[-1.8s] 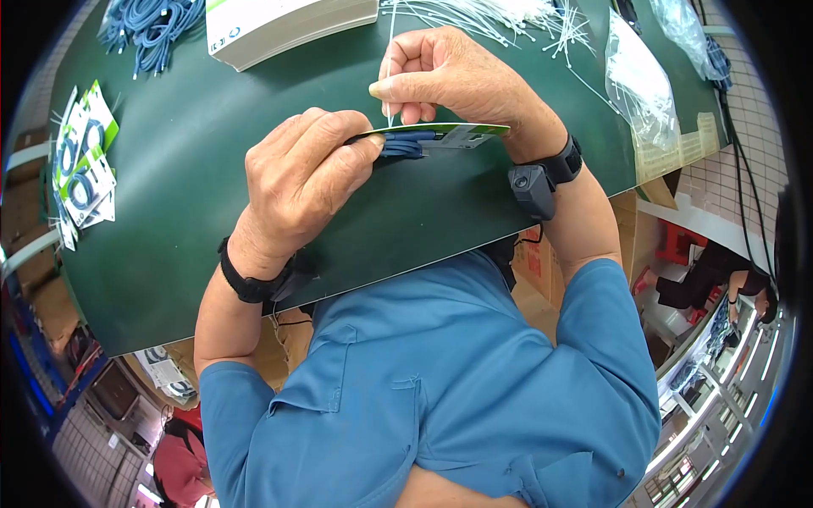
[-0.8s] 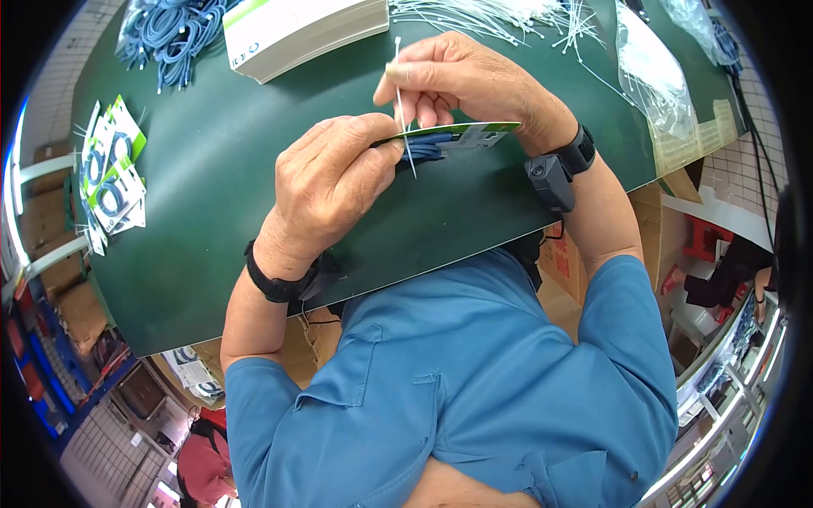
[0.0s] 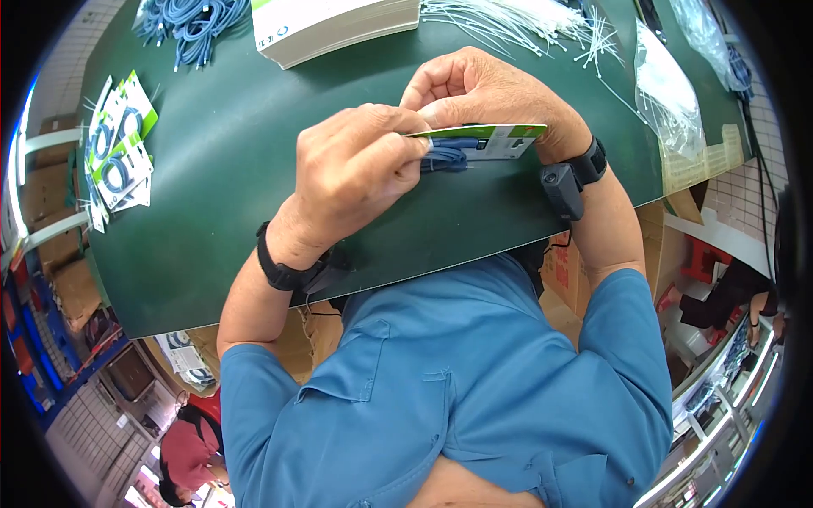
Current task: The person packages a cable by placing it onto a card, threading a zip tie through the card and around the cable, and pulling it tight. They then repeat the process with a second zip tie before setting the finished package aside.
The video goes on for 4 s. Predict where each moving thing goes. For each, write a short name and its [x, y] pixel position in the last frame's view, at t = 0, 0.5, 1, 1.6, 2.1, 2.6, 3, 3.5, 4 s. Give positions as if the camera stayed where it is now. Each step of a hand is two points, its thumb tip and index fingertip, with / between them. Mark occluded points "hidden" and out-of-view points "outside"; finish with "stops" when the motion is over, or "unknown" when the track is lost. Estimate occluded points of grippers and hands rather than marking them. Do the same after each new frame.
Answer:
green and white packaging card: [470, 141] [423, 154] [419, 159] [424, 169] [424, 171] [421, 163] [414, 161] [413, 161] [407, 157]
coiled blue cable: [445, 155] [407, 160] [405, 158] [412, 164] [415, 167] [408, 163] [402, 160] stops
white zip tie: [406, 95] [391, 87] [400, 90] [390, 89] [392, 83] [394, 89] [416, 118] [422, 129] [395, 121]
left hand: [411, 150]/[413, 147] [385, 142]/[386, 126] [385, 136]/[382, 125] [395, 141]/[393, 134] [396, 146]/[399, 135] [390, 144]/[391, 133] [381, 139]/[395, 123] stops
right hand: [416, 124]/[405, 125] [419, 86]/[411, 74] [396, 114]/[403, 99] [384, 104]/[398, 91] [384, 95]/[399, 84] [388, 89]/[377, 78] [410, 117]/[379, 122] [418, 115]/[381, 124] [417, 134]/[392, 127]

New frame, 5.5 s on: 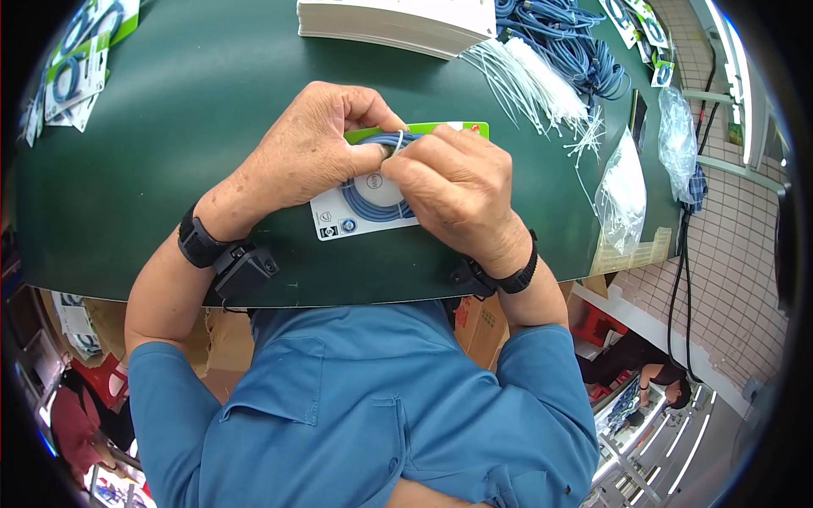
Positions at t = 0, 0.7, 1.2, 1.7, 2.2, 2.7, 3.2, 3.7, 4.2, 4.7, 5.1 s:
green and white packaging card: [394, 184] [422, 166] [434, 171] [427, 176] [431, 197] [441, 212] [431, 102] [427, 110] [426, 116] [419, 149] [418, 159]
coiled blue cable: [380, 180] [388, 168] [395, 170] [398, 177] [399, 197] [412, 213] [397, 125] [403, 138] [398, 145] [401, 154] [409, 161]
white zip tie: [399, 144] [394, 134] [400, 130] [407, 137] [411, 164] [418, 143] [390, 87] [388, 96] [386, 104] [411, 125] [433, 144]
left hand: [376, 150]/[394, 138] [372, 138]/[394, 127] [378, 134]/[407, 118] [385, 143]/[412, 129] [388, 174]/[428, 155] [406, 207]/[419, 180] [386, 95]/[392, 51] [406, 114]/[402, 71] [402, 114]/[399, 77] [403, 127]/[401, 98] [406, 140]/[436, 106]
right hand: [406, 171]/[401, 170] [508, 100]/[513, 100] [451, 162]/[427, 119] [447, 153]/[434, 116] [441, 130]/[450, 127] [442, 133]/[447, 132] [561, 85]/[568, 75] [434, 123]/[439, 89] [430, 126]/[424, 102] [481, 115]/[498, 78] [426, 159]/[417, 91]

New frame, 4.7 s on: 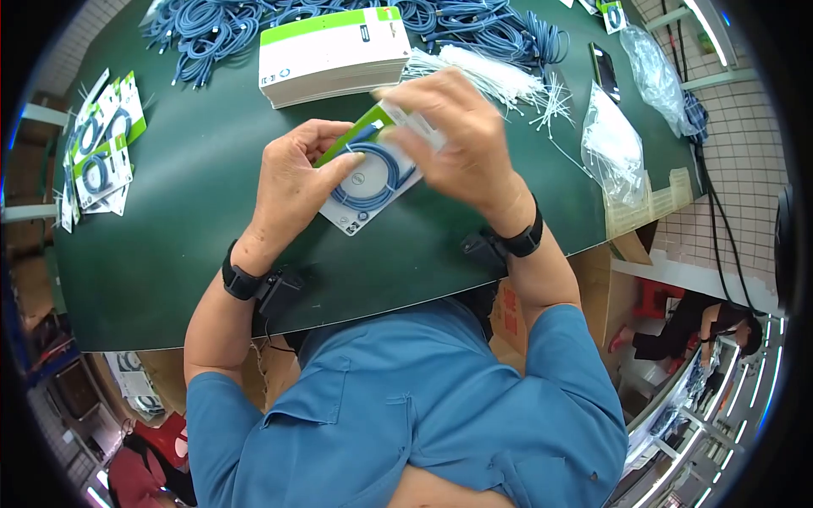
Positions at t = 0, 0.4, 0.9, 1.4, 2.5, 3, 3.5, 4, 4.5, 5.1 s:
green and white packaging card: [377, 168] [367, 174] [355, 140] [355, 142] [337, 128] [339, 121] [381, 177] [376, 164] [354, 156] [333, 157]
coiled blue cable: [365, 177] [361, 177] [356, 139] [358, 146] [346, 135] [345, 135] hidden hidden hidden hidden
white zip tie: [358, 151] [375, 159] [391, 138] hidden [379, 132] [377, 122] [398, 118] [386, 109] [365, 101] [350, 103]
white zip tie: hidden hidden hidden hidden hidden hidden [440, 90] [438, 98] [442, 140] [431, 174]
left hand: [357, 155]/[352, 133] [355, 163]/[359, 130] [332, 135]/[327, 118] [333, 132]/[336, 113] [320, 133]/[318, 107] [327, 139]/[323, 115] [375, 200]/[379, 166] [376, 192]/[374, 165] [366, 181]/[342, 166] [359, 181]/[330, 172]
right hand: [398, 123]/[386, 91] [380, 173]/[347, 125] [379, 145]/[384, 124] [377, 140]/[377, 113] [428, 87]/[438, 71] [440, 101]/[449, 99] [444, 97]/[442, 89] [427, 106]/[422, 95] [409, 141]/[407, 130] [386, 182]/[390, 163]

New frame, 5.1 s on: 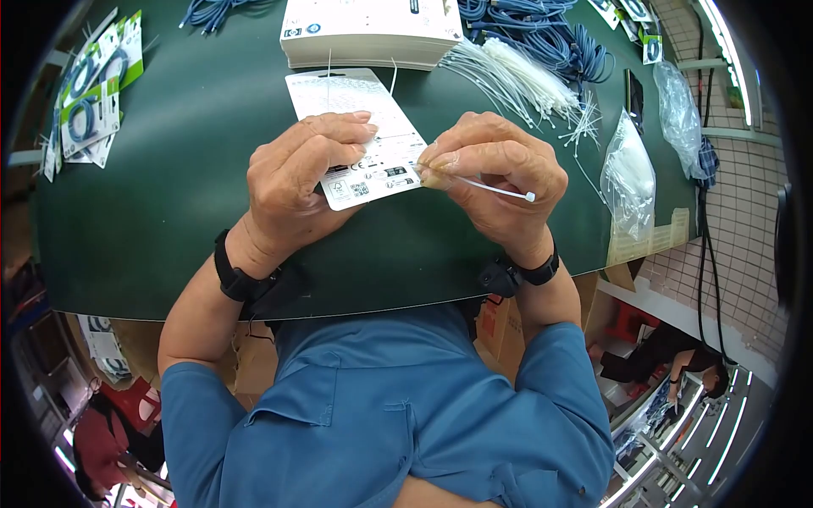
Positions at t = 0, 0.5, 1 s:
green and white packaging card: [360, 137] [362, 143] [385, 175]
white zip tie: [393, 79] [398, 86] [409, 113]
white zip tie: [480, 185] [444, 181] [446, 172]
left hand: [384, 170]/[355, 156] [384, 175]/[359, 163] [387, 198]/[399, 191]
right hand: [423, 181]/[438, 163] [405, 182]/[408, 167] [415, 202]/[415, 187]

